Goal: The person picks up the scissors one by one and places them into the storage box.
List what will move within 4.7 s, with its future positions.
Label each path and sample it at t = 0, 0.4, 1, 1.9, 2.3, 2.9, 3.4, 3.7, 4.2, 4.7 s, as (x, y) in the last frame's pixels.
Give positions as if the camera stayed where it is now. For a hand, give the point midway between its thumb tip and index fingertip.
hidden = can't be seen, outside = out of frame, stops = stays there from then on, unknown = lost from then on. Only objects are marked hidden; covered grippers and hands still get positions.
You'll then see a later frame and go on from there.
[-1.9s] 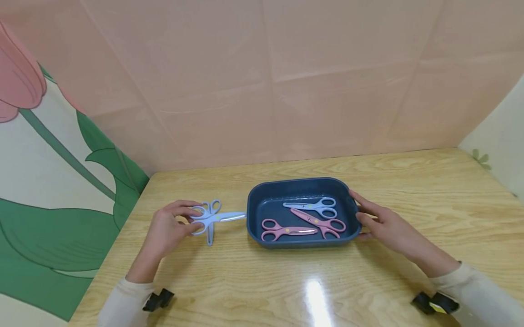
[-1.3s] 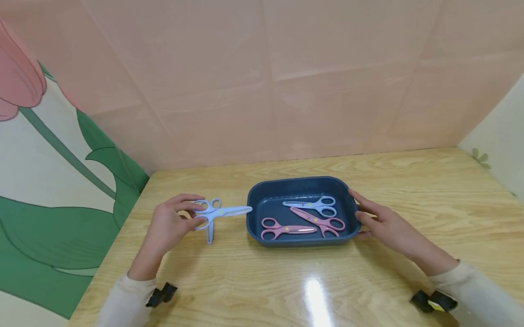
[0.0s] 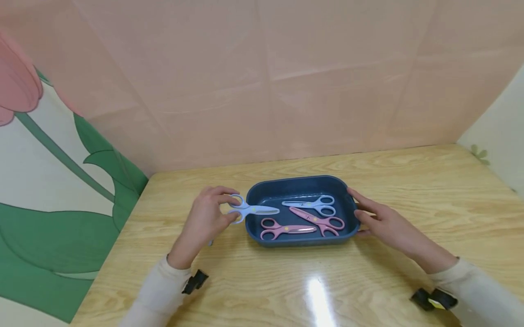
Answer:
light blue scissors: (251, 210) (262, 214) (262, 215) (275, 216) (277, 215) (281, 216) (285, 217) (286, 217) stops
left hand: (250, 211) (260, 214) (261, 214) (273, 218) (275, 217) (278, 216) (281, 217) (282, 217) stops

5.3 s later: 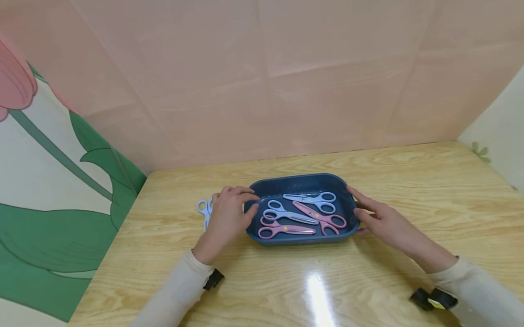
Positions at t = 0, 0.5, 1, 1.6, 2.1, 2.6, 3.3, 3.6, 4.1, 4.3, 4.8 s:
light blue scissors: (206, 216) (206, 216) (206, 216) (206, 219) (206, 220) (208, 221) (215, 222) (215, 222) (217, 218) (216, 215) (220, 214)
left hand: (268, 203) (239, 195) (225, 196) (216, 203) (216, 207) (214, 211) (212, 220) (212, 220) (212, 215) (212, 212) (217, 211)

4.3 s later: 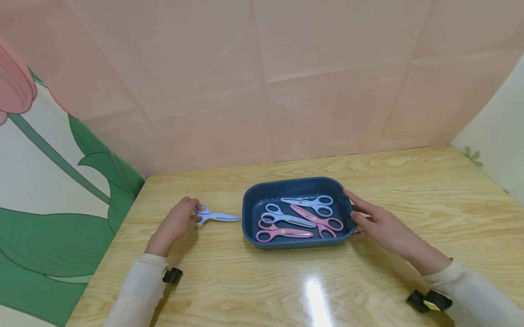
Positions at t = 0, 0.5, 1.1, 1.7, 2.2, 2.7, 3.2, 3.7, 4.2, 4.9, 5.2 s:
light blue scissors: (215, 216) (219, 215) (219, 217) (219, 214) (219, 212) (218, 211) (216, 209) (215, 208) (208, 202) (227, 209) (237, 211)
left hand: (210, 216) (215, 214) (218, 215) (218, 214) (217, 212) (215, 210) (213, 208) (213, 208) (207, 203) (224, 207) (232, 210)

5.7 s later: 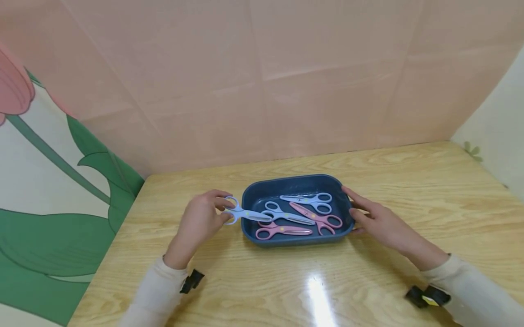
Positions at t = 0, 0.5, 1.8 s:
light blue scissors: (245, 213) (256, 217) (272, 218)
left hand: (244, 213) (254, 215) (266, 217)

